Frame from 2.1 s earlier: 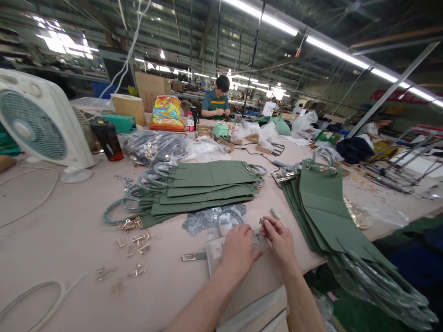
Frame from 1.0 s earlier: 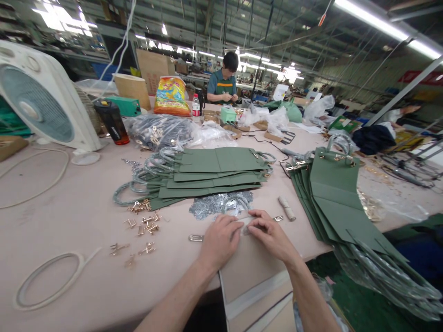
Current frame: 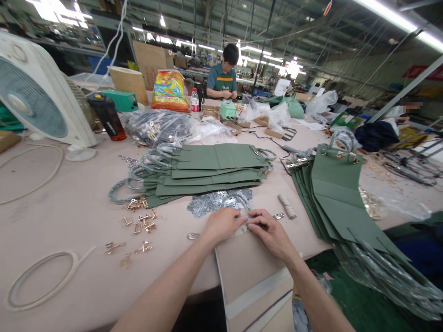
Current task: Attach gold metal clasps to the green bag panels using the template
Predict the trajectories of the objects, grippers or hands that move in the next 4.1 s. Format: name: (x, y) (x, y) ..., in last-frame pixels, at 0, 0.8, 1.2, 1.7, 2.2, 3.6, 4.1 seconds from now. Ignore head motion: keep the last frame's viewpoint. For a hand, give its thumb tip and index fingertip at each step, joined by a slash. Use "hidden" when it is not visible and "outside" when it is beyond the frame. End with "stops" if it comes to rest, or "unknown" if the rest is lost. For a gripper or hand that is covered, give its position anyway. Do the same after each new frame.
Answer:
green bag panel with beige lining: (251, 267) (250, 265) (252, 262) (250, 262) (249, 262) (252, 260) (253, 256)
right hand: (250, 225)/(248, 228) (247, 221)/(245, 223) (249, 222)/(246, 226) (250, 224)/(246, 229) (256, 233)/(249, 234) (250, 221)/(249, 221) (246, 200)/(242, 201)

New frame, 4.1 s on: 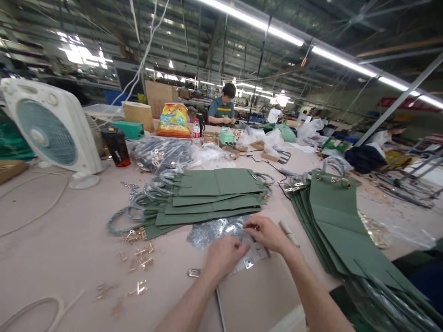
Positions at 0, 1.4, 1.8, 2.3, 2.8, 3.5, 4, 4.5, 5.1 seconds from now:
green bag panel with beige lining: (258, 298) (254, 304) (253, 310) (258, 317) (255, 316) (256, 317) (258, 310) (262, 307) (272, 302)
small silver backing plate: (245, 224) (256, 243) (256, 244) (252, 255) (228, 265) (222, 273) hidden hidden hidden
left hand: (246, 245)/(238, 257) (242, 244)/(241, 248) (233, 282)/(231, 263) (229, 278)/(230, 271) (227, 276)/(230, 271) (233, 285)/(228, 260) (229, 280)/(226, 257) (244, 282)/(259, 263) (274, 276)/(271, 255)
right hand: (247, 229)/(243, 231) (259, 246)/(257, 241) (259, 247)/(257, 242) (253, 260)/(253, 252) (234, 265)/(232, 268) (227, 268)/(224, 273) (236, 269)/(231, 261) (273, 274)/(270, 263) (294, 245)/(292, 238)

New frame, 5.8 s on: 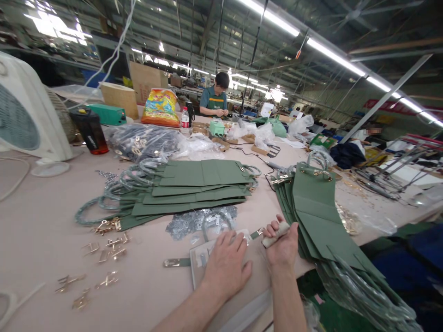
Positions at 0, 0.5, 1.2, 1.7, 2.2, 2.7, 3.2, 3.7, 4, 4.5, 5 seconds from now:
green bag panel with beige lining: (244, 284) (243, 284) (242, 284) (240, 284) (239, 285) (240, 286) (239, 284) (235, 293) (232, 302) (233, 300) (232, 297)
grey cylindrical pressing tool: (276, 234) (263, 244) (253, 234) (259, 231) (249, 230) (261, 232) (250, 236) (262, 249) (261, 248) (259, 249) (252, 252)
left hand: (252, 263)/(249, 243) (253, 262)/(249, 243) (249, 258)/(244, 239) (250, 254)/(242, 233) (250, 253)/(240, 237) (252, 255)/(241, 236) (252, 256)/(242, 237) (247, 261)/(242, 230) (225, 252)/(231, 241) (226, 251)/(233, 248) (226, 250)/(231, 247)
right hand: (292, 223)/(276, 219) (282, 230)/(273, 240) (253, 213)/(250, 228) (269, 208)/(264, 219) (246, 205)/(246, 219) (271, 214)/(264, 228) (259, 214)/(257, 231) (279, 232)/(273, 244) (274, 232)/(268, 243) (271, 232)/(266, 244) (271, 234)/(262, 248)

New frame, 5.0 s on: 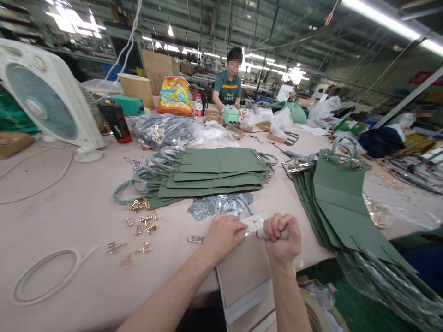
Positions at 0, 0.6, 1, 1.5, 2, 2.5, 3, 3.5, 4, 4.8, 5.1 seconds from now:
grey cylindrical pressing tool: (271, 234) (261, 233) (257, 231) (249, 225) (263, 222) (247, 222) (268, 223) (258, 221) (253, 223) (265, 234) (257, 237)
left hand: (244, 232)/(250, 230) (242, 230)/(247, 229) (242, 230)/(245, 230) (239, 230)/(242, 232) (250, 241)/(247, 218) (251, 239)/(246, 226) (252, 237)/(248, 216) (252, 237)/(247, 218) (254, 245)/(246, 219) (244, 236)/(248, 217) (241, 232)/(247, 216)
right hand: (293, 219)/(283, 231) (278, 220)/(269, 233) (273, 220)/(265, 232) (253, 210)/(249, 225) (273, 204)/(267, 218) (248, 200)/(247, 216) (283, 205)/(276, 218) (266, 205)/(262, 221) (267, 208)/(263, 224) (280, 219)/(275, 234) (273, 225)/(267, 240)

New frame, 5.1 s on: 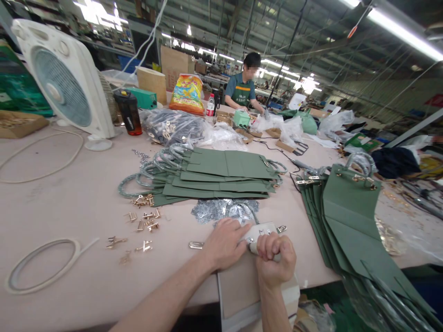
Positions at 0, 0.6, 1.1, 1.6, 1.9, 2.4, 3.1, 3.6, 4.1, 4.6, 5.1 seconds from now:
green bag panel with beige lining: (252, 280) (252, 280) (252, 280) (251, 280) (252, 280) (251, 278) (251, 278) (251, 279) (253, 290) (252, 289) (255, 285)
grey cylindrical pressing tool: (265, 251) (251, 242) (253, 234) (250, 236) (251, 237) (252, 239) (263, 243) (271, 258) (269, 263) (250, 267) (245, 260)
left hand: (246, 242)/(253, 226) (248, 250)/(248, 236) (253, 256)/(249, 236) (244, 231)/(243, 239) (243, 230)/(246, 238) (245, 230)/(245, 239) (246, 229)/(243, 239) (247, 229)/(249, 232) (224, 237)/(233, 227) (227, 245)/(233, 233) (228, 243)/(235, 232)
right hand: (283, 241)/(276, 255) (258, 221)/(253, 239) (265, 213)/(261, 229) (256, 211)/(254, 229) (255, 220)/(252, 238) (265, 224)/(260, 241) (271, 233)/(266, 251) (290, 243)/(282, 259) (288, 253)/(276, 262) (270, 254)/(260, 271) (270, 254)/(254, 266)

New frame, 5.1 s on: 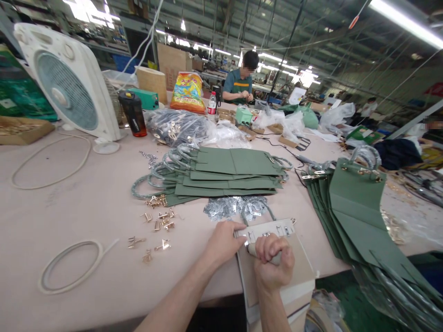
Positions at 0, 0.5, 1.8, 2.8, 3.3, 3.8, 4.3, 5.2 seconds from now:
green bag panel with beige lining: (273, 277) (275, 274) (276, 276) (277, 275) (282, 271) (276, 263) (272, 267) (283, 296)
grey cylindrical pressing tool: (264, 254) (256, 247) (250, 233) (252, 237) (254, 240) (282, 227) (303, 217) (303, 217)
left hand: (243, 239)/(248, 228) (244, 238)/(251, 233) (241, 233)/(251, 237) (241, 232)/(252, 237) (245, 230)/(249, 231) (241, 233)/(247, 226) (242, 233)/(248, 225) unknown
right hand: (288, 248)/(273, 259) (269, 235)/(259, 248) (254, 215)/(251, 233) (259, 221)/(257, 241) (278, 222)/(267, 236) unknown

